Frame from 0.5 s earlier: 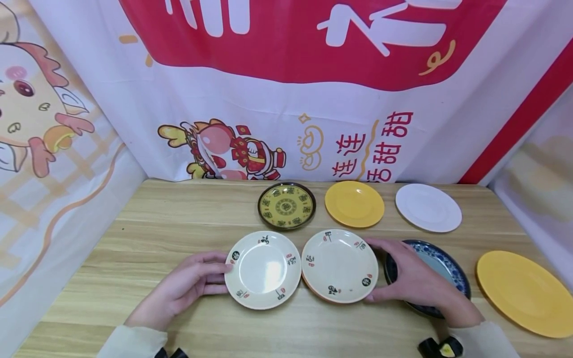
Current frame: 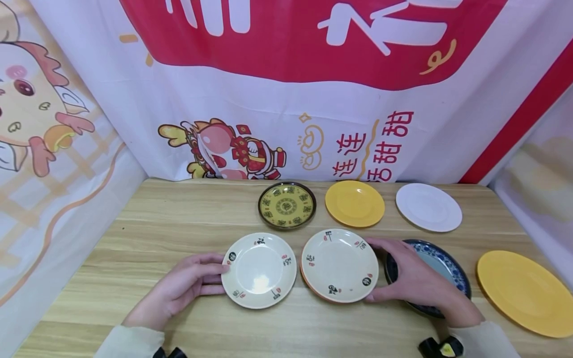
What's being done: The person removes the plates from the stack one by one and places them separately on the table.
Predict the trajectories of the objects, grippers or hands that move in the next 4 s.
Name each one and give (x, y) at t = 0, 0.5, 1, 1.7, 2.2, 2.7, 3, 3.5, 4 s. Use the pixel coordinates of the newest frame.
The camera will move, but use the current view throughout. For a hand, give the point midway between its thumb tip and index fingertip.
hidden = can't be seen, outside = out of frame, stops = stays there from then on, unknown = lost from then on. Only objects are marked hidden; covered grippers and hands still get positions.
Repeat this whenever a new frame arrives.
left hand: (227, 265) (223, 262) (221, 261) (217, 261) (214, 259) (200, 248) (212, 249) (252, 250) (281, 254)

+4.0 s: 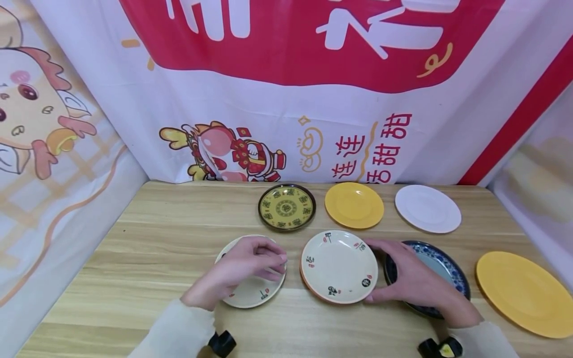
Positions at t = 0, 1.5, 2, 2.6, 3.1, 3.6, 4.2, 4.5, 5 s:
left hand: (281, 256) (302, 259) (303, 260) (304, 261) (304, 262) (302, 263) (301, 262) (300, 261) (299, 256)

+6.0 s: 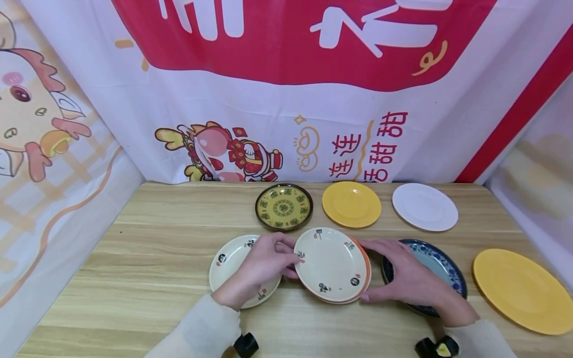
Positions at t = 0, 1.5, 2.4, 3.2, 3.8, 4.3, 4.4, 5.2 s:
cream plate with floral print: (330, 264) (322, 258) (294, 241) (278, 230) (252, 219) (238, 208) (235, 208) (220, 208)
left hand: (295, 253) (284, 248) (258, 234) (242, 227) (219, 220) (206, 212) (205, 212) (191, 215)

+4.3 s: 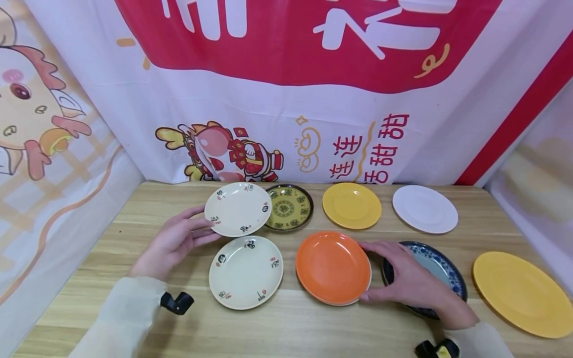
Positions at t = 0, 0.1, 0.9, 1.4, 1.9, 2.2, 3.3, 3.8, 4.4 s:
cream plate with floral print: (238, 209) (236, 209) (220, 208) (217, 210) stops
left hand: (206, 213) (205, 212) (191, 215) (190, 218) (188, 218) (187, 217) (189, 223) (185, 223) (185, 219)

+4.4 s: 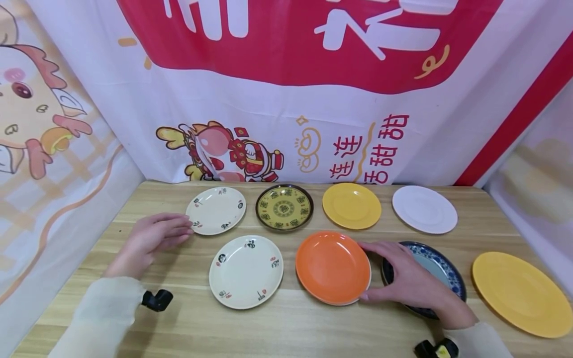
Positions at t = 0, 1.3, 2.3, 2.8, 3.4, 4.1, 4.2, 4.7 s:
left hand: (185, 218) (257, 241) (284, 249) (290, 253) (290, 254) (294, 253) stops

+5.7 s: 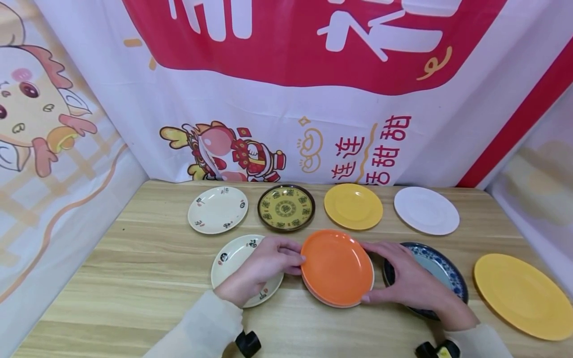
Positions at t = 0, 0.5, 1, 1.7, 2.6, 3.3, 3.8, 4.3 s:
orange plate: (337, 267) (337, 267) (337, 268) (335, 267) (330, 259) (327, 256) (322, 248) (315, 244)
left hand: (301, 255) (301, 255) (301, 256) (299, 255) (295, 251) (294, 250) (294, 250) (288, 249)

